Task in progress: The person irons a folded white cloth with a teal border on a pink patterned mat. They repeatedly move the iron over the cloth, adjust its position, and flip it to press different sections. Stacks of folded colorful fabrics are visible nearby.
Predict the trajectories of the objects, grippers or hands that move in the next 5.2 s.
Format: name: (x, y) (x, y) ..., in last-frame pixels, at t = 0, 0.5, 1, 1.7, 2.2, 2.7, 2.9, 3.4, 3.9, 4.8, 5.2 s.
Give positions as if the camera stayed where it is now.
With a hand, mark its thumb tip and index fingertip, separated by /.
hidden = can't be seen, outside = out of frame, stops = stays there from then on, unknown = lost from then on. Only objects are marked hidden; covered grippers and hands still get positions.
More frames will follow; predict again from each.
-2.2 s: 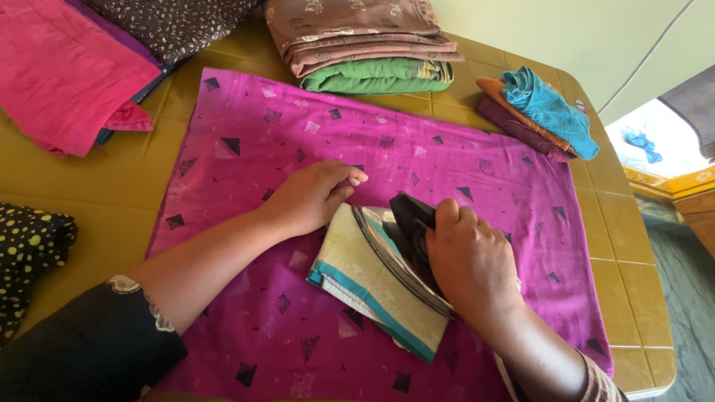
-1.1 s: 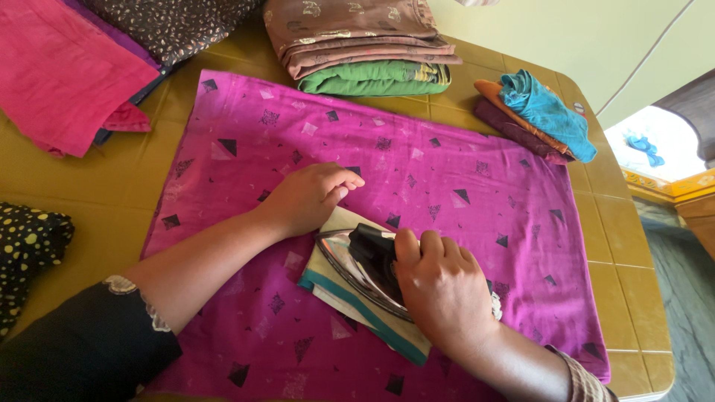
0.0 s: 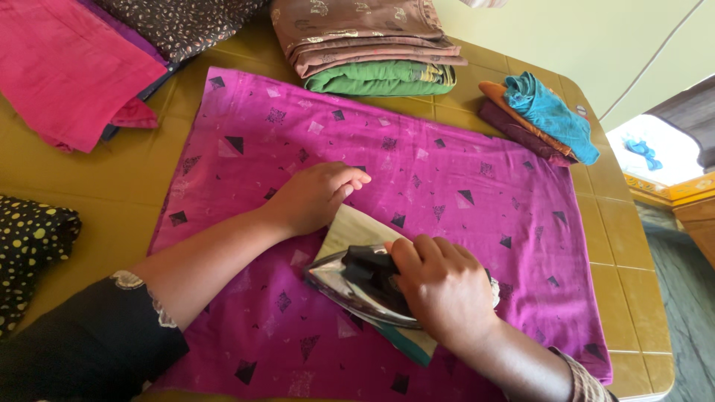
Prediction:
black and chrome clothes iron: (377, 284) (407, 246) (415, 236) (484, 195) (548, 173) (572, 169) (572, 167) (574, 169) (530, 190) (431, 219) (429, 222)
folded white cloth with teal border: (357, 232) (357, 232) (357, 232) (408, 279) (407, 274) (425, 274) (450, 280) (409, 268) (412, 266) (388, 274) (388, 274)
left hand: (354, 185)/(364, 179) (354, 181)/(366, 172) (363, 185)/(360, 173) (379, 309)/(408, 283) (383, 311)/(408, 287) (394, 298)/(417, 275) (394, 292)/(415, 268) (380, 229)/(369, 172) (391, 293)/(367, 186) (383, 301)/(353, 193) (365, 208)/(371, 177)
right hand: (390, 265)/(405, 260) (422, 226)/(440, 218) (446, 213)/(445, 208) (514, 172)/(534, 162) (575, 168)/(602, 158) (599, 163)/(605, 159) (599, 161)/(603, 157) (597, 162)/(606, 156) (544, 169)/(553, 169) (440, 185)/(460, 197) (438, 187)/(461, 202)

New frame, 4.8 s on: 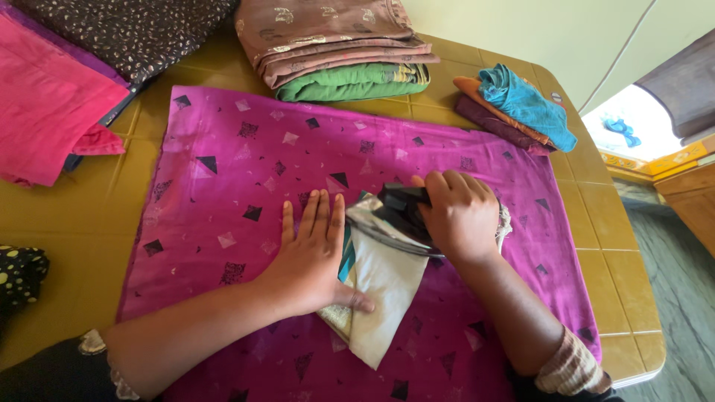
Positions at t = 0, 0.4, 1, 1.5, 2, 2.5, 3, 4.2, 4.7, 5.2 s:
black and chrome clothes iron: (410, 221) (408, 224) (406, 246) (401, 256) (380, 280) (370, 269) (374, 278) (390, 254) (409, 231) (405, 242)
left hand: (370, 306)/(331, 201) (344, 215)/(347, 184) (346, 231)/(360, 219) (350, 238)/(359, 219) (345, 233)/(359, 219) (348, 237)/(355, 216) (352, 244)/(356, 217) (342, 228)/(355, 211) (345, 222)/(340, 177) (336, 226)/(357, 215)
right hand: (416, 186)/(436, 197) (414, 188)/(437, 201) (400, 216)/(434, 225) (391, 236)/(428, 240) (372, 257)/(410, 267) (377, 232)/(401, 248) (367, 261)/(404, 265) (400, 223)/(417, 226) (423, 205)/(437, 199) (416, 208)/(434, 213)

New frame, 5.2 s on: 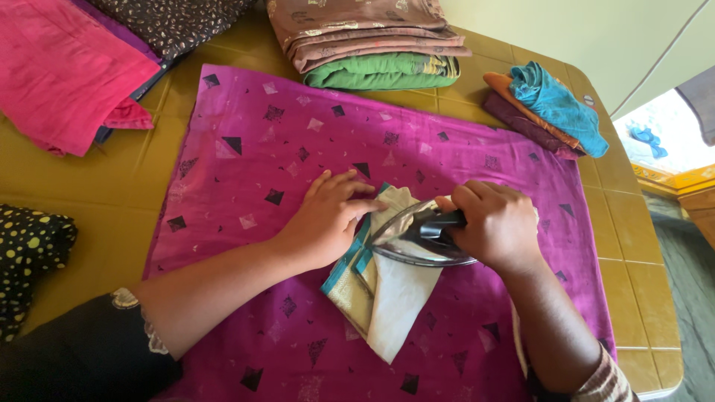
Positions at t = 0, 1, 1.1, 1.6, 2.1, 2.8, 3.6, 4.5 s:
black and chrome clothes iron: (429, 236) (411, 279) (404, 276) (401, 275) (411, 281) (394, 268) (422, 257) (417, 263)
left hand: (359, 215)/(380, 205) (369, 225)/(381, 207) stops
right hand: (443, 202)/(461, 208) (401, 268)/(443, 268) (395, 259)/(437, 266) (392, 252)/(427, 265) (398, 281)/(437, 281) (390, 232)/(417, 249) (412, 254)/(443, 250) (406, 257)/(445, 255)

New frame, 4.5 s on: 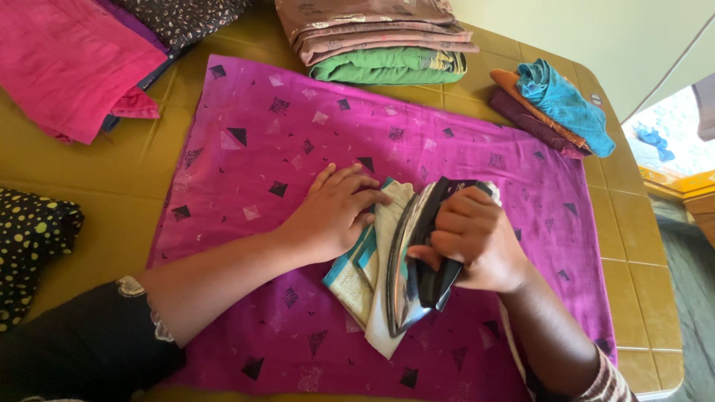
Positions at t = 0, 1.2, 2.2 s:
black and chrome clothes iron: (422, 259) (425, 225) (507, 179)
folded white cloth with teal border: (371, 270) (371, 270) (423, 264)
left hand: (370, 220)/(385, 199) (369, 196)/(376, 164) (391, 226)/(372, 201)
right hand: (411, 253)/(451, 252) (442, 208)/(466, 195) (538, 155)/(562, 155)

